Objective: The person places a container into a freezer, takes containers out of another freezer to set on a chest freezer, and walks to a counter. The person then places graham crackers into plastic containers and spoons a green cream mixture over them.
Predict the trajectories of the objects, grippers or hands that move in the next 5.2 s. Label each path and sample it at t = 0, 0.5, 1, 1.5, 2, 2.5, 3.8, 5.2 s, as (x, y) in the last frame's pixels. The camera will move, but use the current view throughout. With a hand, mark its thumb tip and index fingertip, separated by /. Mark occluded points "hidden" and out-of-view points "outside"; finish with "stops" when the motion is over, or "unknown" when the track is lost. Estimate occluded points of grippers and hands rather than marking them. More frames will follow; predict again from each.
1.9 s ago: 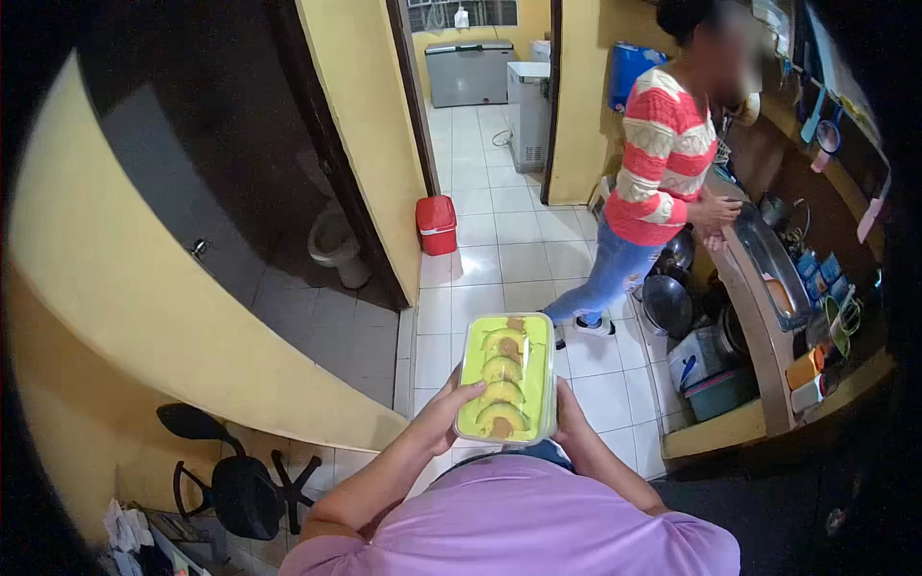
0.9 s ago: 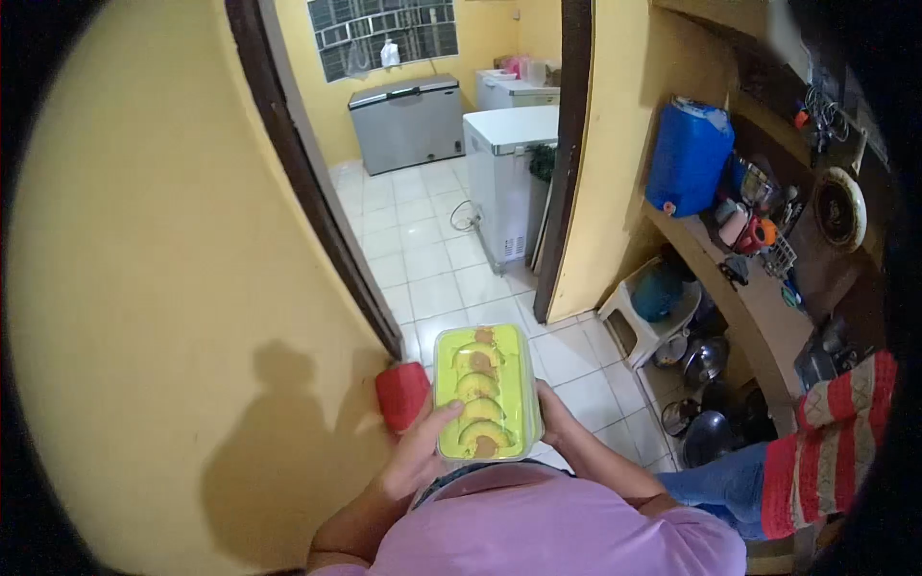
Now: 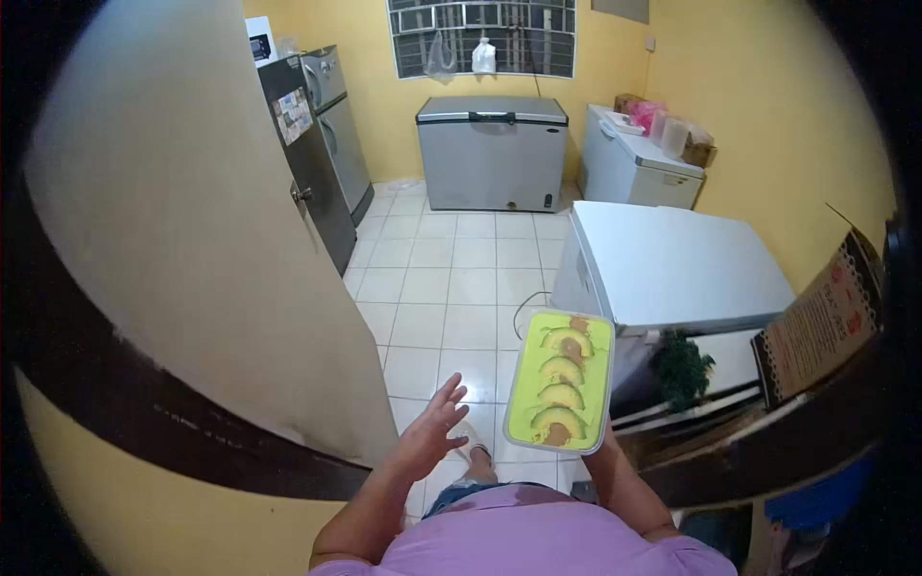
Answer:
pair of green avocado dessert tubs: (560, 380) (456, 197) (424, 130) (415, 121) (406, 106) (409, 109) (286, 110) (237, 126)
pair of green avocado dessert tubs: hidden hidden (418, 140) (397, 127) (389, 115) (408, 114) (305, 130) (300, 134)
dark upright freezer door: (310, 166) (310, 166) (310, 166) (286, 142) (288, 128) (336, 112) (324, 98) (324, 98)
blue condensed milk can: hidden hidden hidden hidden hidden (300, 61) (300, 61) (260, 103)
left hand: (456, 397)/(457, 379) (430, 182)/(429, 180) (345, 118)/(340, 123) (259, 120)/(253, 128) (293, 99)/(280, 99) (365, 83)/(353, 73) (279, 107)/(287, 111) (241, 119)/(234, 116)
right hand: (584, 380)/(563, 368) (474, 197)/(458, 199) (426, 125)/(420, 128) (413, 119)/(409, 120) (404, 104)/(400, 106) (411, 103)/(405, 106) (313, 124)/(305, 131) (305, 130)/(300, 135)

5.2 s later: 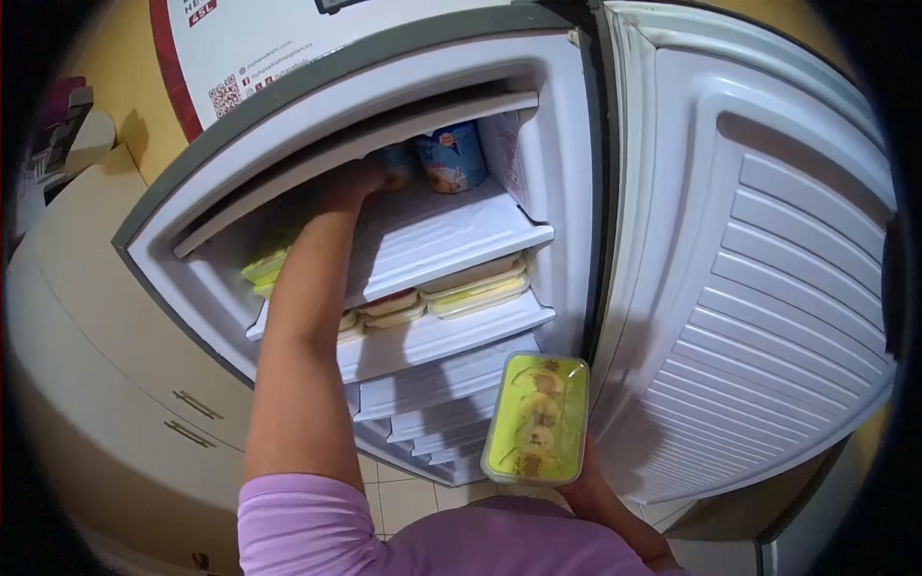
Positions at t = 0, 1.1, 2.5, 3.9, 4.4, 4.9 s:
pair of green avocado dessert tubs: (537, 418) (547, 418) (380, 207) (364, 187) stops
single green avocado dessert tub: hidden (536, 488) (462, 362) (341, 241) (314, 265) (341, 255)
blue Master Chef condensed milk can: (451, 157) (479, 187) (467, 189) stops
blue condensed milk can: (395, 167) hidden hidden hidden (429, 172) (429, 172)
left hand: (387, 157)/(373, 135) (488, 169)/(430, 169) (371, 227)/(363, 200) (228, 367)/(226, 355) (246, 383)/(244, 371) (395, 261)/(391, 246)
right hand: (562, 422)/(545, 405) (575, 433)/(549, 419) (521, 339)/(475, 329) (354, 213)/(374, 192) (824, 468)/(837, 459) (843, 451)/(853, 432)

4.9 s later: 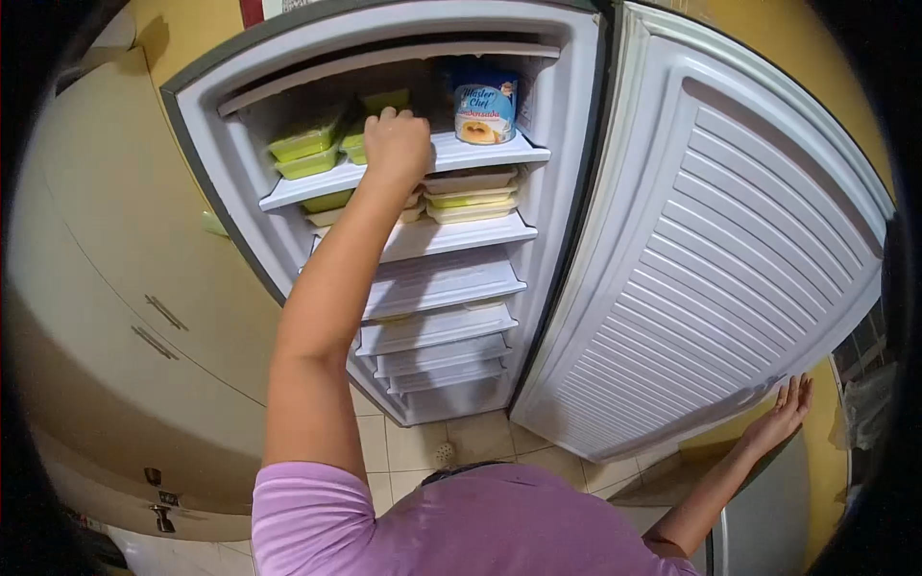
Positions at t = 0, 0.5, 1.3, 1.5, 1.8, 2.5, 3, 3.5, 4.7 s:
single green avocado dessert tub: (363, 141) (414, 148) (387, 131) (378, 134) (381, 134) (381, 134) (381, 134) hidden hidden
dark upright freezer door: (706, 252) (710, 258) (706, 245) (709, 256) (698, 248) (698, 339) (665, 412) (418, 297) (418, 297)
left hand: (417, 146)/(415, 134) (376, 182)/(408, 150) (393, 143)/(399, 130) (405, 158)/(410, 121) (488, 350)/(499, 317) (371, 518)/(367, 498) (334, 568)/(331, 558) (372, 552)/(366, 545) (759, 285)/(765, 271)
right hand: (801, 391)/(810, 380) (797, 403)/(806, 392) (799, 424)/(810, 416) (806, 423)/(812, 416) (764, 395)/(753, 389) (709, 491)/(696, 477) (517, 562)/(513, 558) (587, 450)/(609, 412) (850, 367)/(844, 361)

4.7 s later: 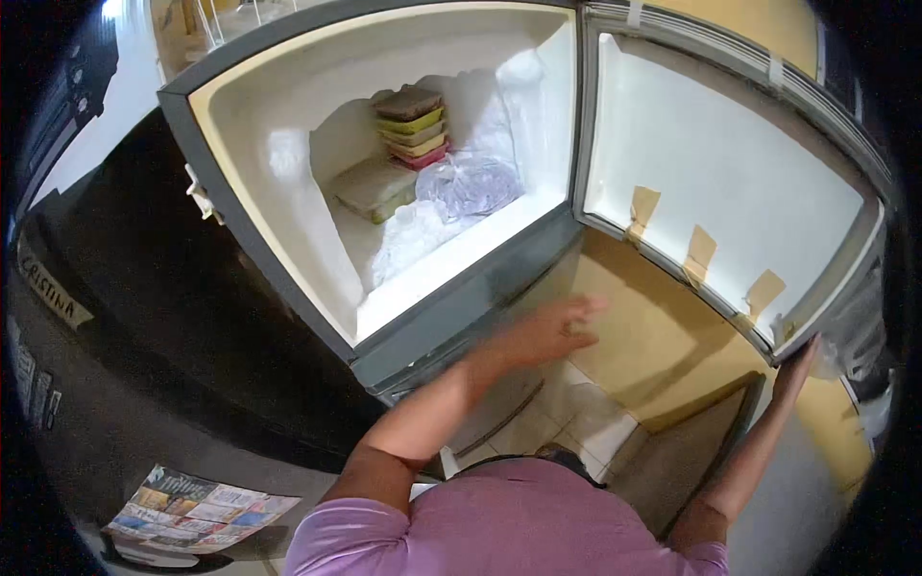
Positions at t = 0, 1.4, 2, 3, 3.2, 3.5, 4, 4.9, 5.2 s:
silver refrigerator's top door: (728, 180) (650, 153) stops
brown frozen dessert tub: (408, 104) (392, 122) (378, 164) (428, 135) (427, 136) (426, 136) (425, 137) (422, 138) (400, 159)
yellow-green frozen dessert tub: (411, 122) (402, 145) (337, 171) (351, 177) (350, 176) (352, 175) (351, 177) (352, 175) (358, 159)
left hand: (591, 336)/(600, 299) (383, 113)/(388, 121) (372, 175)/(349, 173) (340, 182)/(327, 180) (341, 181)/(328, 178) (343, 178)/(330, 176) (341, 180)/(332, 180) (346, 175)/(332, 172) (371, 160)/(365, 160)
right hand: (820, 335)/(807, 320) (678, 213)/(674, 200) (402, 161)/(411, 161) (449, 126)/(446, 128) (449, 126)/(445, 128) (449, 124)/(444, 127) (447, 125)/(443, 127) (446, 125)/(440, 127) (434, 137)/(427, 133)

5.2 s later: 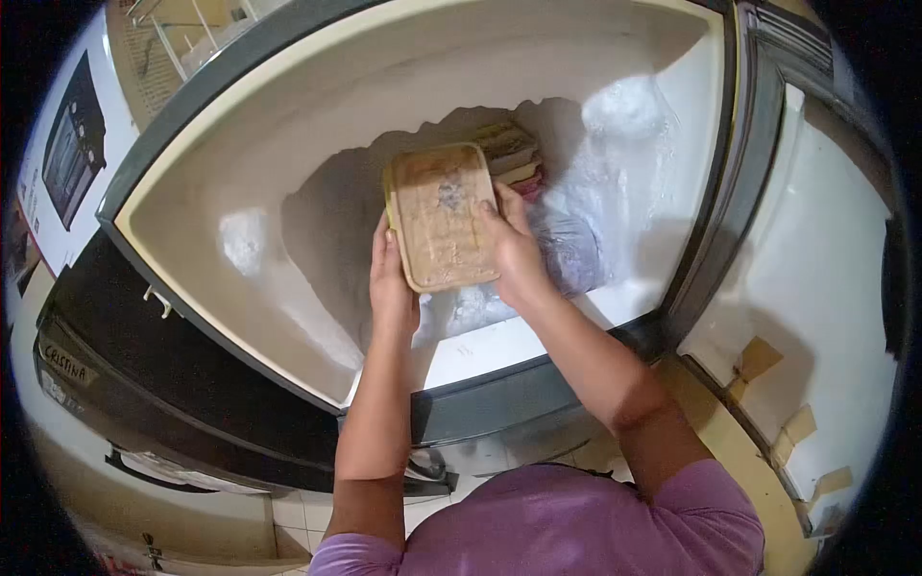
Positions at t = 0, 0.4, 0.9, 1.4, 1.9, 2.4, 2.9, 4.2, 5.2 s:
brown frozen dessert tub: (445, 216) (445, 231) (447, 226) (461, 218) (466, 212) (463, 218) (471, 209) (487, 197) (478, 205)
yellow-green frozen dessert tub: (389, 209) (394, 243) (402, 284) (399, 235) (406, 222) (402, 226) (413, 211) (437, 216) (419, 225)
pair of cream cookie-topped dessert tubs: (507, 150) (507, 150) (507, 150) (507, 150) (506, 154) (507, 149) (509, 149) (366, 214) (366, 215)
left hand: (387, 230)/(396, 213) (377, 232)/(401, 222) (380, 233)/(401, 230) (432, 180)/(451, 179) (420, 202)/(440, 200) (451, 166)/(472, 165) (427, 202)/(448, 200) (322, 245)/(353, 228) (325, 251)/(356, 230)
right hand: (486, 202)/(487, 185) (473, 215)/(450, 221) (481, 213)/(453, 221) (491, 206)/(465, 212) (499, 201)/(471, 208) (493, 205)/(464, 213) (502, 200)/(474, 204) (515, 186)/(482, 188) (512, 189)/(480, 192)

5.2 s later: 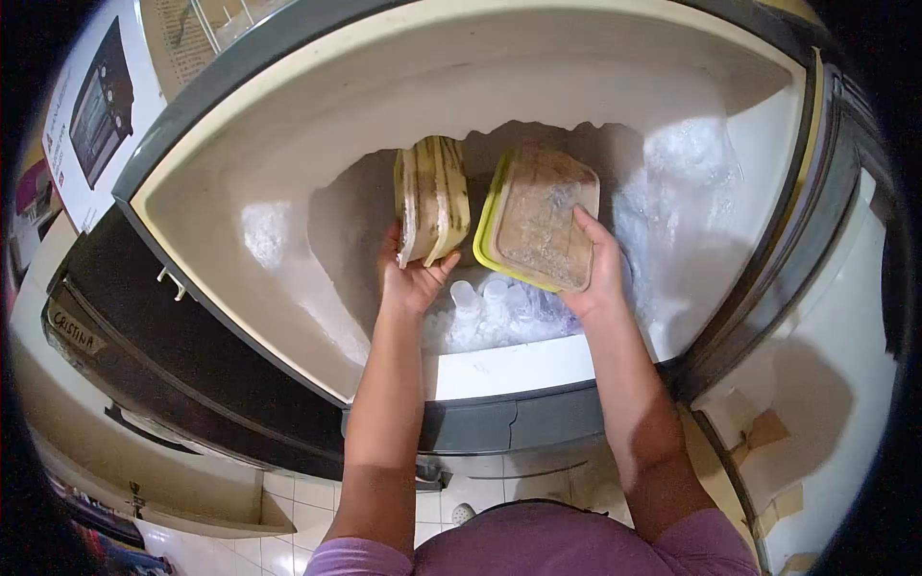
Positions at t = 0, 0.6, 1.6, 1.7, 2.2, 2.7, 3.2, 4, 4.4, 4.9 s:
brown frozen dessert tub: (546, 216) (529, 227) (531, 232) (537, 231) (542, 228) (537, 226) (538, 224) (526, 214) stops
yellow-green frozen dessert tub: (488, 223) hidden (571, 203) (571, 204) (570, 207) (565, 206) (565, 208) (551, 211) stops
pair of cream cookie-topped dessert tubs: (431, 200) (438, 199) (461, 205) (466, 209) (471, 214) (473, 211) (476, 212) (474, 208) (479, 208) (481, 209)
left hand: (390, 228)/(424, 214) (394, 227)/(427, 213) (408, 220)/(431, 213) (411, 221)/(431, 216) (419, 221)/(438, 215) stops
right hand: (580, 208)/(550, 204) (560, 214)/(559, 201) (541, 215)/(570, 196) (539, 215)/(570, 199) (537, 216)/(567, 190) (528, 228)/(567, 190) (526, 238)/(564, 195) (509, 258)/(557, 193) stops

